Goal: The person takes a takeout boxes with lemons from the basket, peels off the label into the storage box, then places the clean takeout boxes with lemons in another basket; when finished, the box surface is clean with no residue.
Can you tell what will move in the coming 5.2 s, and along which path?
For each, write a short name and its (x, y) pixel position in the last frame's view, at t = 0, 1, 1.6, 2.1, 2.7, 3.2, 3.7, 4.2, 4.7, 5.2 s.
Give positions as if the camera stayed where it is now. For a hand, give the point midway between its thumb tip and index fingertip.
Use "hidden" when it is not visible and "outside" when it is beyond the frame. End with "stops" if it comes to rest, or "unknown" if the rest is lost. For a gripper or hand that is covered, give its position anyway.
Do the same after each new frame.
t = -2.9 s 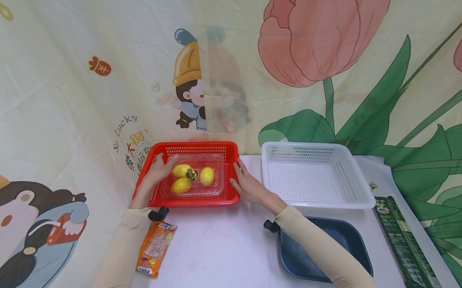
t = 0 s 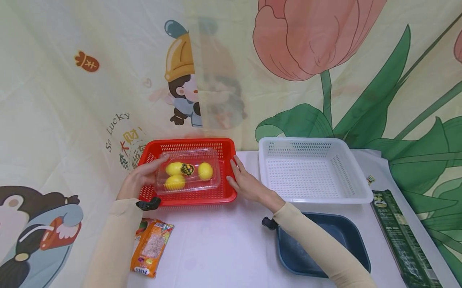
clear plastic takeout box with lemons: (188, 170) (186, 166) (182, 172) (177, 190) (175, 211) (180, 235) (191, 248) (198, 248) stops
round black and yellow label sticker: (187, 170) (183, 164) (180, 171) (174, 190) (170, 215) (176, 239) (187, 252) (196, 252) stops
left hand: (169, 157) (164, 152) (161, 153) (154, 165) (144, 185) (151, 204) (160, 217) (171, 220) stops

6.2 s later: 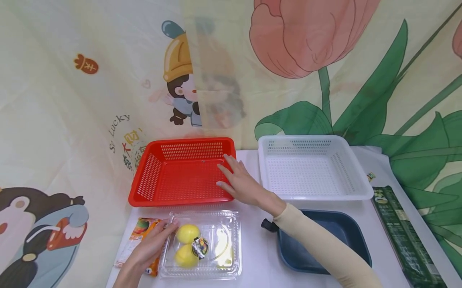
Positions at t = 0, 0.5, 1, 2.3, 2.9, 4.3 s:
round black and yellow label sticker: (200, 247) (200, 247) (200, 247) (199, 248) (199, 248) (224, 220)
right hand: (216, 176) (198, 204) (188, 234) (197, 252) (196, 253) (222, 224)

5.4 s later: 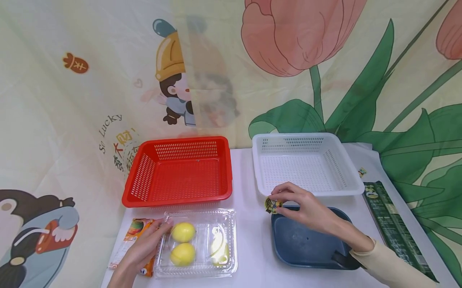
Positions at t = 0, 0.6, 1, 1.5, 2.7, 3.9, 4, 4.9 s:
round black and yellow label sticker: (274, 205) (285, 217) (284, 222) (284, 226) (285, 230) stops
right hand: (273, 208) (284, 219) (282, 225) (283, 229) (284, 231) (286, 219) (287, 213) (323, 171)

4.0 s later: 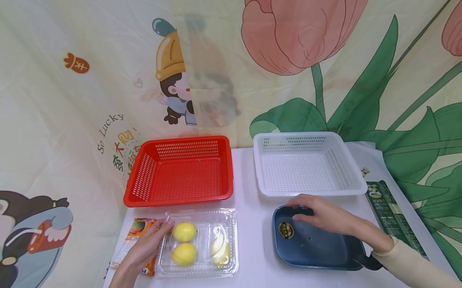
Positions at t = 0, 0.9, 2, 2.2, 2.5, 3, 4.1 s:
right hand: (289, 213) (325, 171) (340, 161) (343, 161) (345, 162) (345, 163) (349, 163)

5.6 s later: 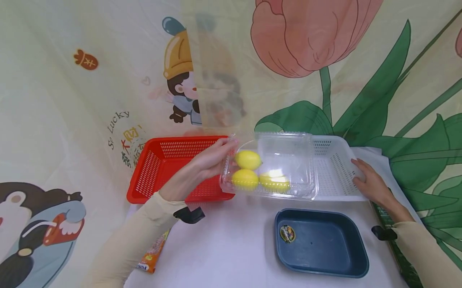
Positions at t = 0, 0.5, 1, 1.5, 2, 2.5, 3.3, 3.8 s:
clear plastic takeout box with lemons: (270, 166) (291, 151) (309, 151) (315, 155) (311, 160) (309, 161) stops
left hand: (236, 140) (258, 132) (277, 132) (286, 138) (282, 144) (282, 145) (282, 149) (282, 150)

